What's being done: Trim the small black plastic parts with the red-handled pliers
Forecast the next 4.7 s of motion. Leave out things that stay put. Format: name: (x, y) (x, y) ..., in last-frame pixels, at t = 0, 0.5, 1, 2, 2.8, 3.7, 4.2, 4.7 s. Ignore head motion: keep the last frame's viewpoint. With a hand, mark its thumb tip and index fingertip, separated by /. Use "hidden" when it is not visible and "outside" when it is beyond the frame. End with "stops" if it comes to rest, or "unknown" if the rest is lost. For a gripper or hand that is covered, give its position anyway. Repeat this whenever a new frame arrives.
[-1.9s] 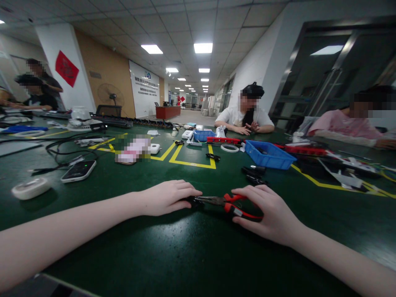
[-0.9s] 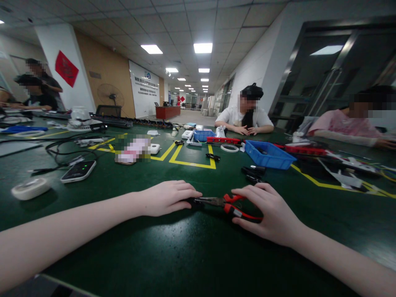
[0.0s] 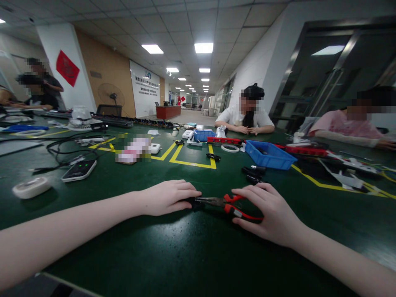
right hand: (236, 215)/(232, 192) (236, 215)/(232, 192) (236, 215)/(232, 192) (236, 214)/(232, 192) (236, 212)/(234, 191) (234, 215)/(227, 195) (236, 214)/(231, 201) (236, 217)/(231, 200)

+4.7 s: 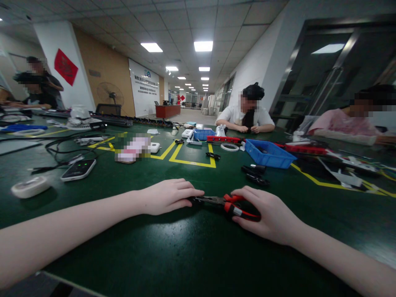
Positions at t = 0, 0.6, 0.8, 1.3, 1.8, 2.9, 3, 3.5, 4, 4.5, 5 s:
left hand: (191, 203)/(204, 195) (190, 203)/(204, 194) (191, 203)/(204, 194) (191, 202)/(204, 192) (190, 199)/(204, 191) (191, 206)/(204, 192) (191, 206)/(204, 192) (192, 205)/(203, 194) (192, 205)/(204, 194) (191, 207)/(205, 197) (191, 211)/(204, 199)
right hand: (236, 216)/(231, 198) (237, 211)/(232, 189) (237, 210)/(233, 188) (237, 210)/(234, 187) (237, 208)/(234, 187) (237, 210)/(232, 187) (236, 210)/(233, 187) (236, 209)/(232, 188) (236, 212)/(232, 190) (238, 214)/(233, 196) (237, 216)/(231, 196)

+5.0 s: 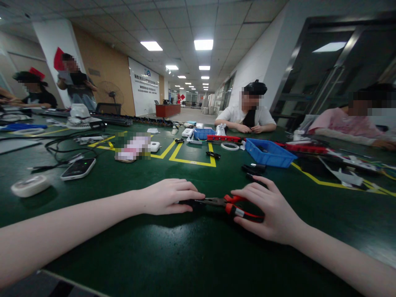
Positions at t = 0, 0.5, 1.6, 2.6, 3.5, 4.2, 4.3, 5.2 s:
left hand: (191, 210)/(204, 198) (192, 209)/(204, 198) (192, 205)/(206, 195) (192, 207)/(204, 199) (191, 202)/(205, 192) (191, 205)/(204, 196) (192, 205)/(204, 197) (192, 202)/(205, 191)

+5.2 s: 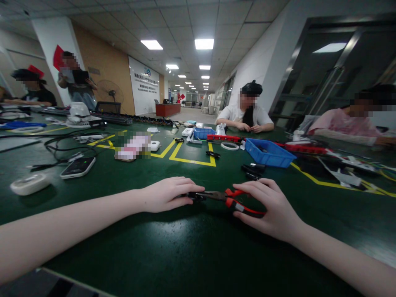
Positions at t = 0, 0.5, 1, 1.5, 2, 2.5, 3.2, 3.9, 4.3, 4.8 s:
left hand: (191, 201)/(205, 190) (191, 200)/(205, 191) (191, 203)/(204, 195) (190, 201)/(203, 192) (186, 195)/(200, 195) (184, 197)/(198, 198) (190, 205)/(195, 200) stops

